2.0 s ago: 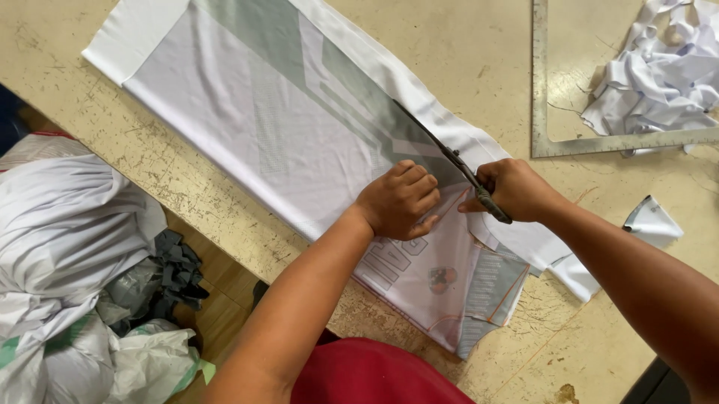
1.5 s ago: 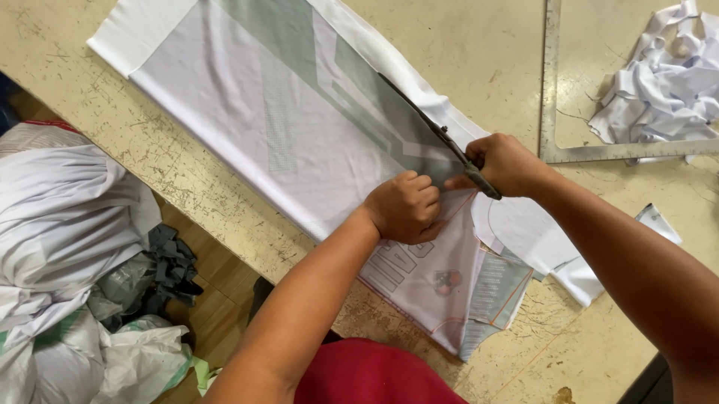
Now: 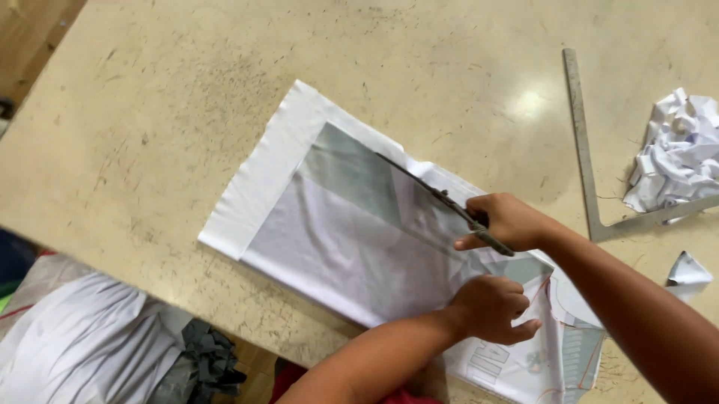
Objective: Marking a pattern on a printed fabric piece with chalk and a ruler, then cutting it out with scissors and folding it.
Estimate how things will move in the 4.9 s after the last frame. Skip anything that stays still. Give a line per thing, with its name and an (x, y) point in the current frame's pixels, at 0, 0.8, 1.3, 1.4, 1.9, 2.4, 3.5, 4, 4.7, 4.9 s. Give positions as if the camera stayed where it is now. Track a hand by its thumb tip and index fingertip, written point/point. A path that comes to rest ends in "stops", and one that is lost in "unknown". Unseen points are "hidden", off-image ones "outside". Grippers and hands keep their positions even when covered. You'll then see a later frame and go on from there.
large dark metal scissors: (443, 198) (406, 172) (382, 150) (401, 160) (559, 359) (439, 389) (216, 302) (222, 289) (255, 219) (262, 211)
white and grey printed fabric panel: (393, 258) (396, 261) (396, 256) (399, 252) (409, 259) (446, 275) stops
white fabric offcut strip: (449, 183) (449, 183) (449, 183) (449, 183) (449, 183) (449, 183) (419, 207) (427, 212) (451, 223) (453, 222)
left hand: (536, 324)/(509, 318) (530, 320)/(509, 315) (530, 315)/(507, 315) (533, 317)/(509, 317) (519, 279)/(505, 285) (300, 212)/(293, 153) (216, 247)/(237, 182) (213, 250)/(234, 182) (209, 250)/(233, 182) (207, 252)/(232, 182)
right hand: (454, 248)/(487, 227) (420, 223)/(453, 200) (401, 201)/(429, 182) (415, 215)/(449, 192) outside/(537, 402) outside (166, 334)/(178, 347) (177, 315)/(190, 330) (207, 235)/(225, 256) (227, 222)/(237, 245)

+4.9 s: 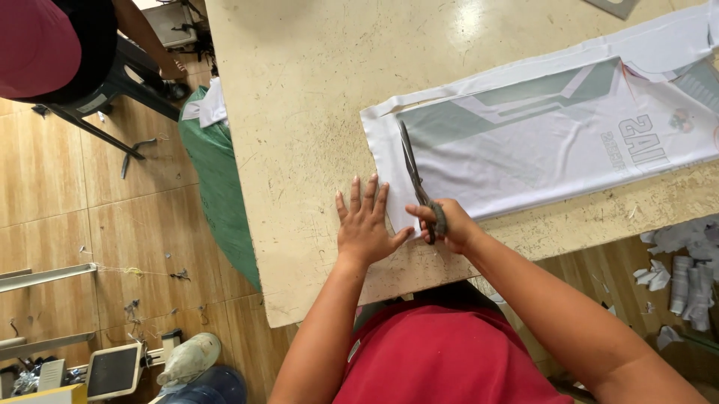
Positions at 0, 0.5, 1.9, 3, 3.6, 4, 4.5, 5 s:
large dark metal scissors: (417, 183) (420, 181) outside outside outside outside outside outside
white fabric offcut strip: (534, 64) (543, 64) (642, 21) hidden hidden hidden hidden hidden
left hand: (412, 231)/(385, 186) (413, 227)/(386, 187) (708, 33)/(669, 10) outside outside/(710, 206) (573, 237)/(557, 232) (428, 203)/(404, 210) (441, 198)/(420, 207)
right hand: (406, 206)/(421, 218) (409, 197)/(421, 210) (715, 392)/(711, 401) outside outside outside outside outside

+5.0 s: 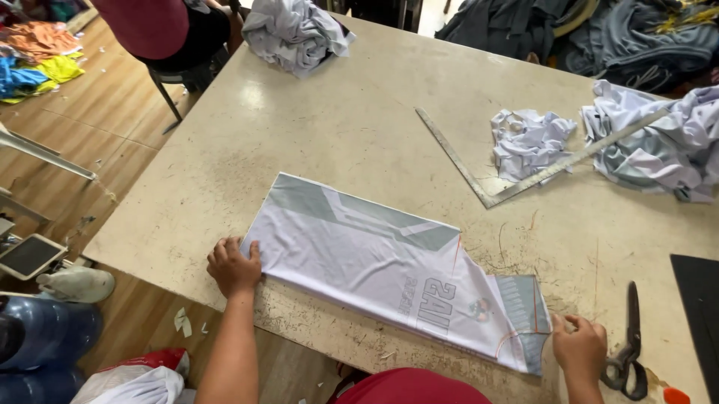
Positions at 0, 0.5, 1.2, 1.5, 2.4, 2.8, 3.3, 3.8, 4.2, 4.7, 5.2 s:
white and grey printed fabric panel: (388, 273) (384, 271) (405, 275) (389, 278) (384, 279) (384, 279) (445, 294) (450, 294) (449, 293) (459, 297) (470, 301)
left hand: (254, 242)/(239, 241) (257, 250)/(245, 244) (273, 257)/(260, 257) (258, 254)/(248, 256) (261, 245)/(245, 248) (261, 243)/(248, 233) (462, 317)/(466, 302) (395, 292)/(385, 277) (397, 296)/(388, 281) (402, 297)/(392, 287) (405, 296)/(396, 283)
right hand: (557, 316)/(566, 318) (536, 313)/(554, 321) (572, 321)/(594, 324) (584, 335)/(596, 335) (560, 325)/(561, 324) (562, 325)/(572, 324) (554, 328)/(569, 326) (538, 320)/(565, 316) (527, 329)/(540, 336) (550, 334)/(559, 340) (541, 320)/(555, 325)

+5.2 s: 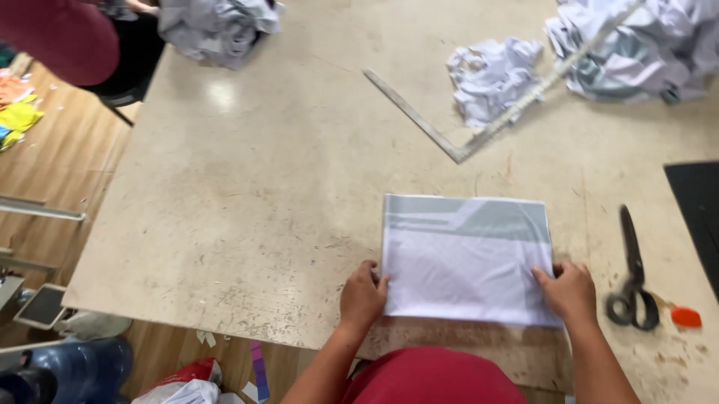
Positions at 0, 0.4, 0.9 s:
white and grey printed fabric panel: (467, 260) (468, 259) (409, 262)
left hand: (388, 277)/(377, 266) (391, 281)/(384, 270) (376, 286)/(381, 273)
right hand: (535, 269)/(552, 270) (533, 260)/(542, 261) (447, 280)/(455, 271)

